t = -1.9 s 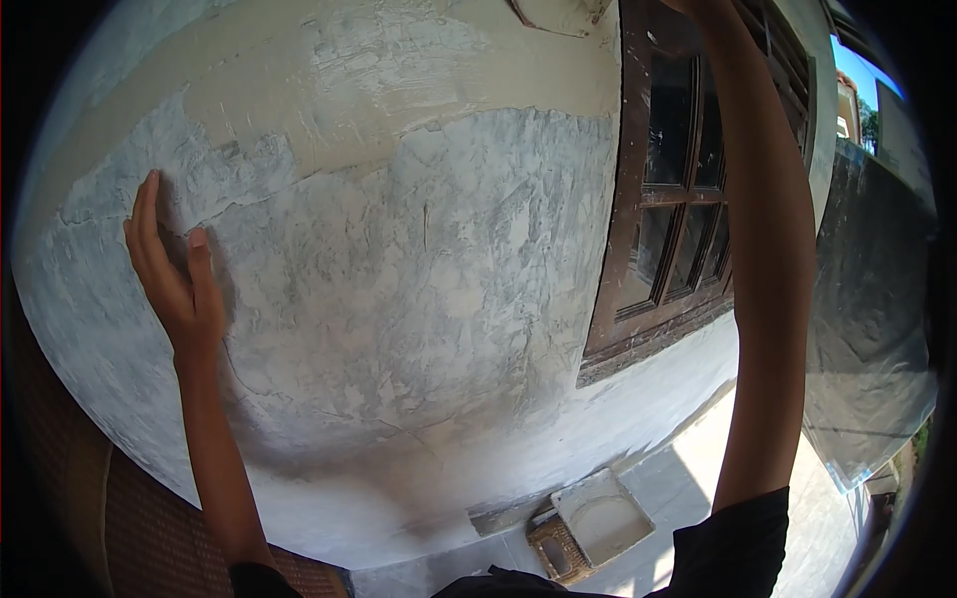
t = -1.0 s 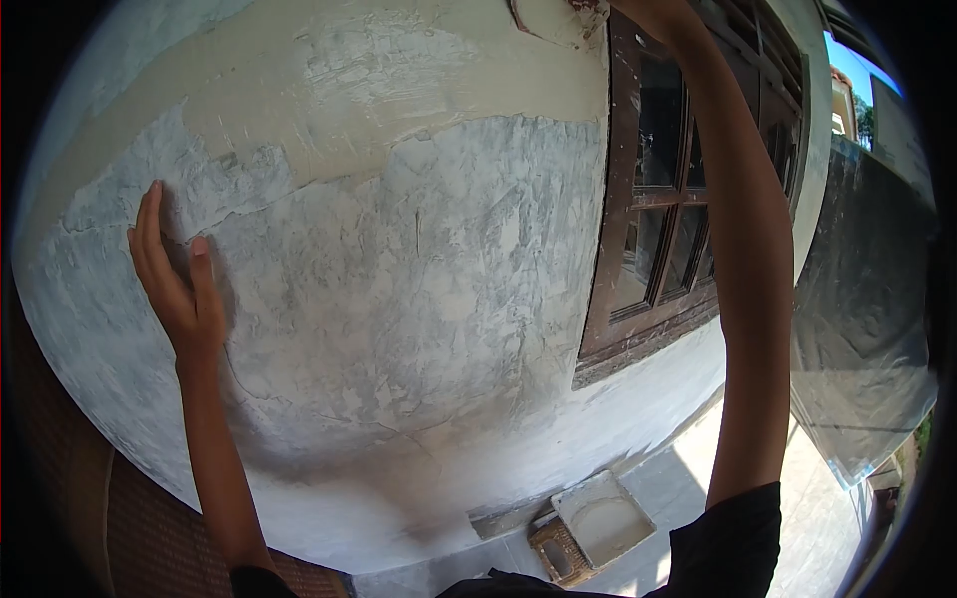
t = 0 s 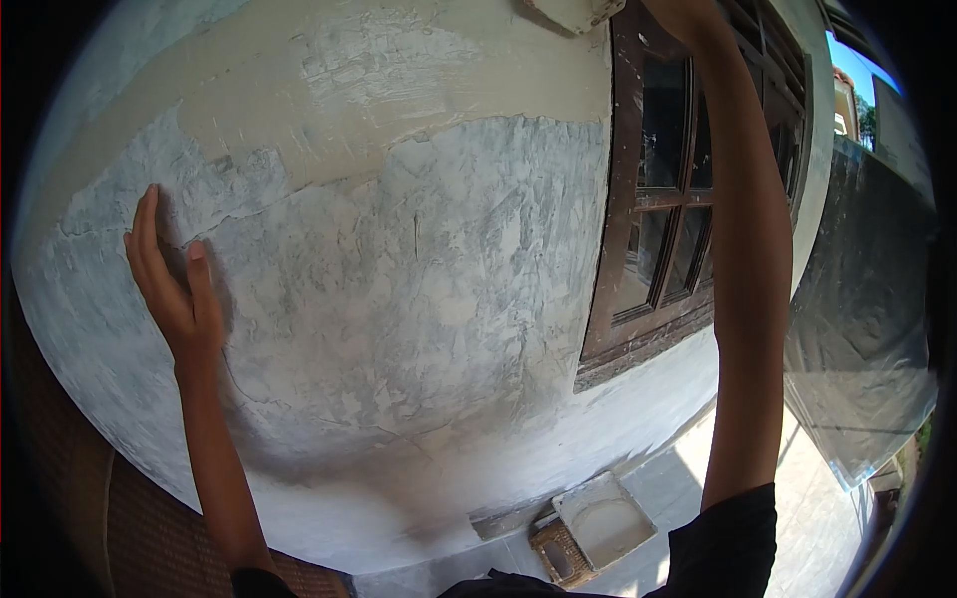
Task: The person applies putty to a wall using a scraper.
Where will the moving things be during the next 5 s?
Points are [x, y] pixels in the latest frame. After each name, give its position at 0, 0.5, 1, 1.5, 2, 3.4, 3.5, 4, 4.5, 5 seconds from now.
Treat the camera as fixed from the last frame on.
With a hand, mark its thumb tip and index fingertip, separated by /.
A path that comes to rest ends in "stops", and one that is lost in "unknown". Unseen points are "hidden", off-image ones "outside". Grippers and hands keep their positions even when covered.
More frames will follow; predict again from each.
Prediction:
red putty scraper: [577, 10] [559, 10] [564, 11] [579, 14] [629, 13] outside outside outside outside outside
left hand: [189, 236]/[155, 190] [191, 237]/[154, 190] [192, 238]/[155, 190] [187, 238]/[154, 191] [192, 239]/[155, 191] [186, 253]/[149, 202] [186, 255]/[149, 201] unknown

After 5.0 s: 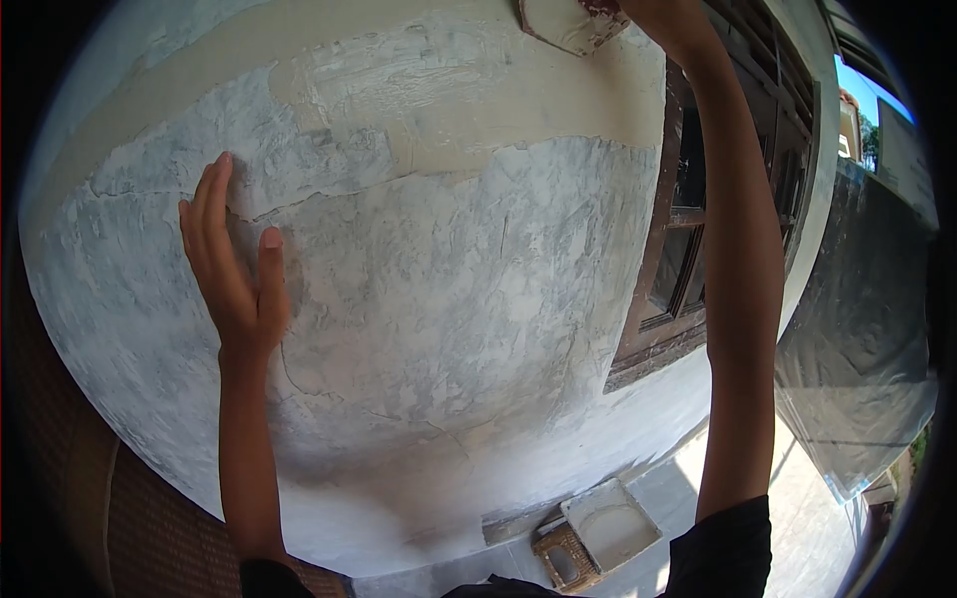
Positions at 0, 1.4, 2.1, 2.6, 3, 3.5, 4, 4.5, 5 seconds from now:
red putty scraper: [576, 19] [578, 28] [576, 58] [559, 77] [571, 74] [549, 79] [582, 97] [647, 111] [682, 147]
right hand: outside outside [622, 36]/[620, 31] [611, 60]/[611, 59] [623, 61]/[624, 59] [602, 61]/[605, 59] [629, 80]/[625, 74] [679, 97]/[672, 90] [704, 131]/[702, 125]

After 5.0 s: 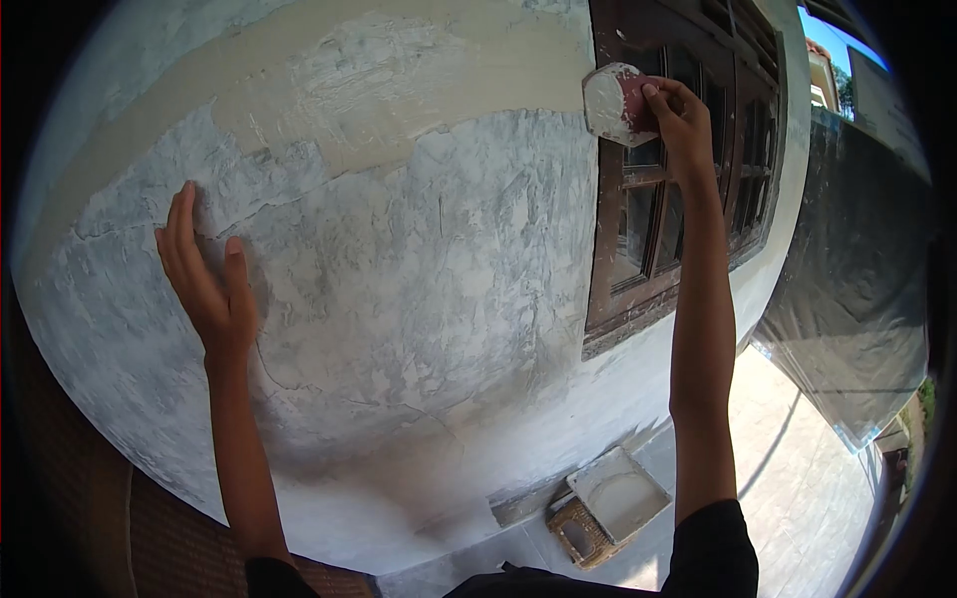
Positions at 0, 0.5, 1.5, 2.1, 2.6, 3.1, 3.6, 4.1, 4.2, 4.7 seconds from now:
red putty scraper: [622, 105] [522, 67] [632, 105] [352, 73] [494, 41] [439, 18] [416, 20] [406, 22] [406, 14] [423, 10]
right hand: [642, 86]/[640, 80] [560, 45]/[566, 41] [653, 86]/[650, 82] [387, 26]/[398, 22] [521, 9]/[518, 4] outside outside outside outside outside

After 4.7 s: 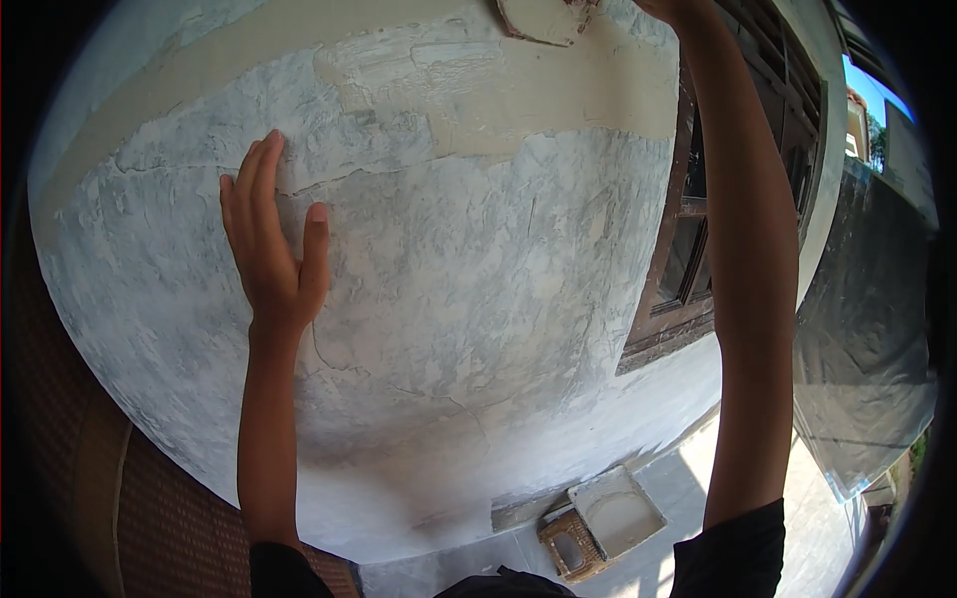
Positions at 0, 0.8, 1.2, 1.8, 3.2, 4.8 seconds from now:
red putty scraper: [549, 15] [589, 13] [597, 55] [580, 67] [566, 71] [486, 26]
right hand: outside outside [629, 27]/[625, 26] [627, 50]/[624, 47] [619, 46]/[612, 37] outside

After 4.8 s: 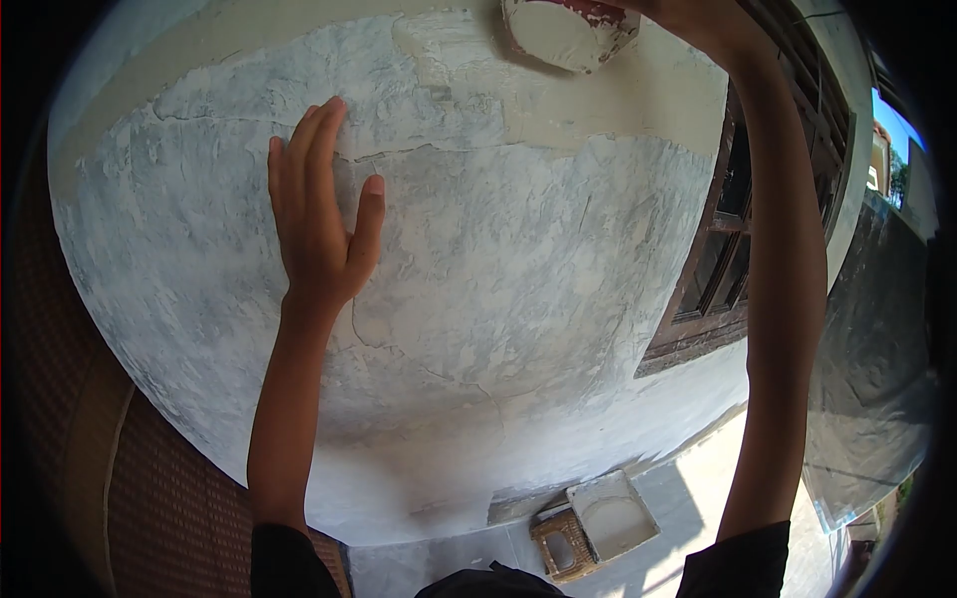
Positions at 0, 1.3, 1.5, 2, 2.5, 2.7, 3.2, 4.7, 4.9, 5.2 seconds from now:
red putty scraper: [570, 25] [625, 61] [559, 65] [583, 105] [635, 124] [607, 102] [591, 92] [616, 75] [678, 55] [622, 85]
right hand: outside [641, 58]/[652, 49] [592, 60]/[596, 53] [611, 103]/[628, 93] [651, 121]/[662, 113] [634, 102]/[644, 88] [618, 66]/[621, 43] [627, 55]/[621, 36] [691, 37]/[686, 27] [653, 77]/[657, 62]

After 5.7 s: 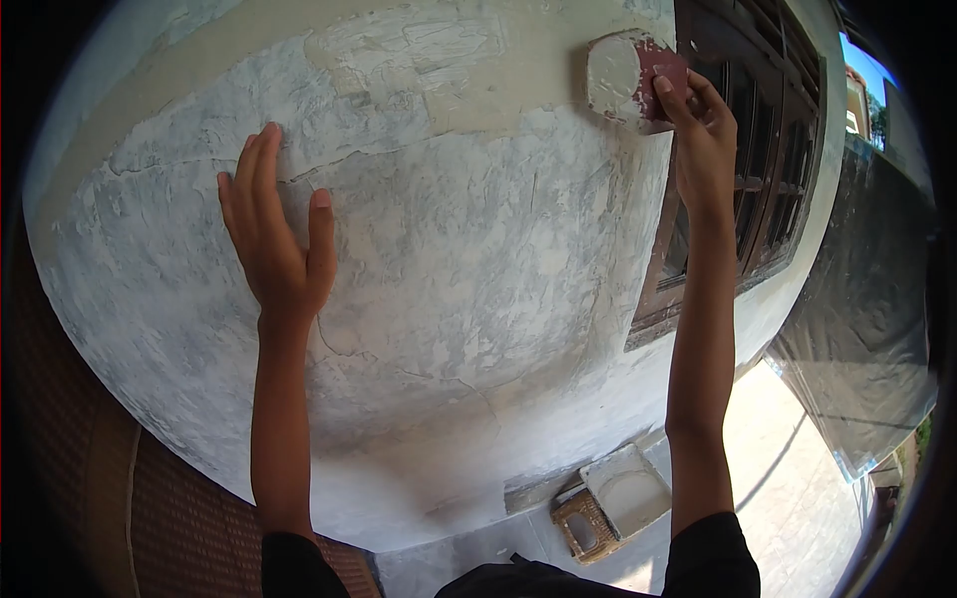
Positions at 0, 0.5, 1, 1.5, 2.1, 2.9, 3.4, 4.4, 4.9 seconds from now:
red putty scraper: [637, 81] [645, 94] [506, 71] [685, 101] [584, 64] [454, 60] [519, 42] [495, 68] [514, 50]
left hand: [322, 189]/[278, 130] [320, 188]/[277, 130] [319, 185]/[278, 126] [324, 186]/[283, 127] [321, 185]/[279, 127] [285, 197]/[241, 145] unknown
right hand: [648, 78]/[654, 65] [659, 92]/[668, 84] [540, 64]/[551, 50] [697, 98]/[702, 91] [607, 60]/[618, 47] [478, 36]/[488, 29] [531, 35]/[560, 17] [514, 56]/[543, 35] [528, 44]/[558, 25]

